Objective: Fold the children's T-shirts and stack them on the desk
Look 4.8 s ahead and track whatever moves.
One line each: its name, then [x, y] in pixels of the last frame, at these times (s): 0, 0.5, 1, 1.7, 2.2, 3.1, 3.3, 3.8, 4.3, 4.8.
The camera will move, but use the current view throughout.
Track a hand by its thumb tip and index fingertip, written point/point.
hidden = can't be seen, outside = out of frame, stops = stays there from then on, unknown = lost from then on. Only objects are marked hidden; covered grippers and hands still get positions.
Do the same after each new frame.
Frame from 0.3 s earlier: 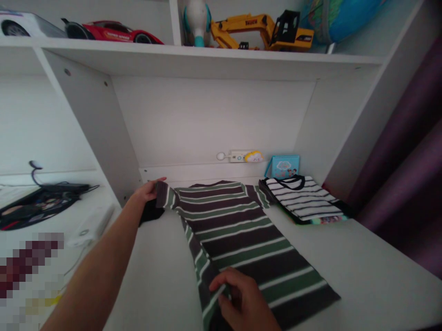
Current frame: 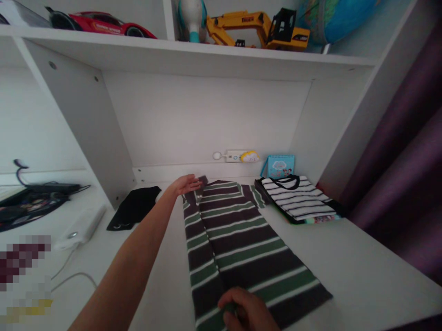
green and brown striped T-shirt: [238, 244] [239, 244] [230, 242] [229, 242] [233, 245] [237, 245] [236, 244] [231, 245] [217, 245] [219, 246]
left hand: [193, 179]/[195, 178] [180, 193]/[180, 189] [183, 198]/[184, 190] [183, 199]/[184, 191] [186, 199]/[183, 192] [203, 206]/[204, 198] [201, 205]/[203, 197] [198, 206]/[200, 197] [198, 205]/[200, 199] [195, 197]/[197, 198]
right hand: [229, 321]/[219, 311] [227, 285]/[220, 282] [211, 191]/[213, 188] [211, 187]/[208, 181] [187, 224]/[188, 209] [260, 195]/[261, 194] [259, 200]/[259, 199] [256, 197]/[259, 194] [211, 185]/[210, 177] [258, 250]/[257, 237]

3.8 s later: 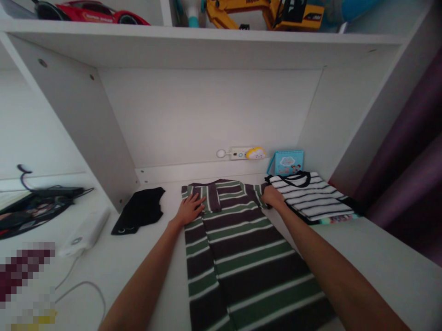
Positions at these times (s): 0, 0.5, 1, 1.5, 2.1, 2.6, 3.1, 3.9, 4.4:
green and brown striped T-shirt: [239, 246] [225, 248] [227, 248] [224, 251] [223, 251] [228, 254] [225, 244] [222, 235] [224, 186]
left hand: [204, 206]/[205, 198] [203, 206]/[205, 199] [200, 197]/[202, 198] [201, 199]/[198, 198] [231, 203]/[224, 192] outside/[240, 300] unknown
right hand: [263, 196]/[267, 192] [217, 185]/[215, 176] [271, 255]/[268, 240] outside outside/[248, 280] outside/[282, 329] unknown

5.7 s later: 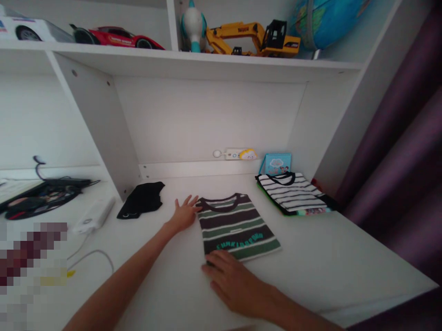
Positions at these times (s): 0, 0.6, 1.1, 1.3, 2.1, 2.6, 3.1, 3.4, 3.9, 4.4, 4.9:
green and brown striped T-shirt: [235, 226] [229, 220] [230, 213] [231, 213] [295, 174] [292, 186] stops
black T-shirt with white lettering: [142, 199] [142, 199] [142, 199] [142, 199] [142, 199] [142, 199] [142, 196] [168, 204] [217, 246] [211, 249] [207, 222]
right hand: [216, 278]/[206, 267] [237, 216]/[240, 202] [251, 215]/[256, 211] [250, 216]/[254, 213] [309, 170]/[306, 168] [287, 191]/[286, 181] [281, 186]/[276, 182] [239, 196]/[233, 188] [223, 193]/[220, 194] [249, 187]/[244, 188] [280, 152]/[283, 152]

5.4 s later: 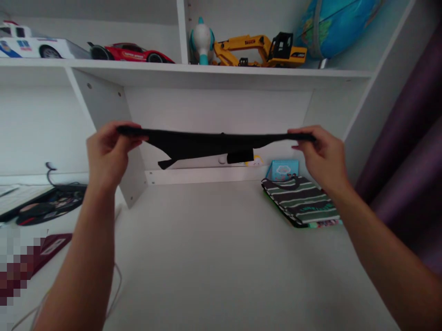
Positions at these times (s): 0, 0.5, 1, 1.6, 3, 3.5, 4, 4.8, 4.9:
black T-shirt with white lettering: [211, 145] [219, 253] [214, 249] [208, 237] [209, 226] [214, 177] [221, 241] [216, 243] [216, 243]
left hand: [133, 134]/[138, 129] [139, 329]/[151, 314] [194, 233]/[192, 218] [256, 267]/[275, 243] [159, 130]/[153, 132] [148, 178]/[151, 174] [179, 254]/[184, 246] [195, 212]/[192, 201] unknown
right hand: [301, 141]/[291, 134] [312, 308]/[297, 295] [257, 282]/[245, 253] [259, 259]/[256, 251] [278, 127]/[284, 128] [296, 177]/[291, 170] [301, 263]/[290, 261] unknown

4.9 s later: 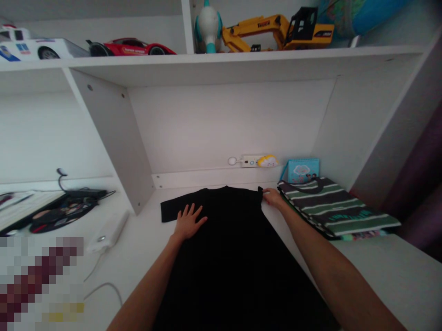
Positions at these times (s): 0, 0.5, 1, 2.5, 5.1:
black T-shirt with white lettering: [229, 253] [229, 253] [229, 254] [233, 245] [255, 252]
right hand: [259, 193]/[261, 190] [248, 191]/[250, 193] [258, 190]/[259, 184] [238, 201]/[244, 191] unknown

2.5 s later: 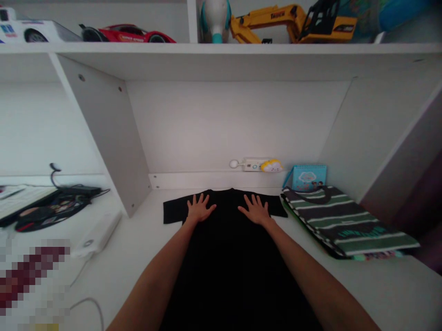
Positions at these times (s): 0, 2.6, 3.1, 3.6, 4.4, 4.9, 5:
black T-shirt with white lettering: [231, 256] [254, 263] [257, 268] [243, 264] [244, 269] [238, 274] [237, 274]
left hand: [215, 205]/[208, 195] [224, 192]/[224, 191] [222, 216]/[217, 205] [222, 215]/[221, 205] [223, 211]/[228, 208] [212, 201]/[215, 205] [215, 204]/[213, 200]

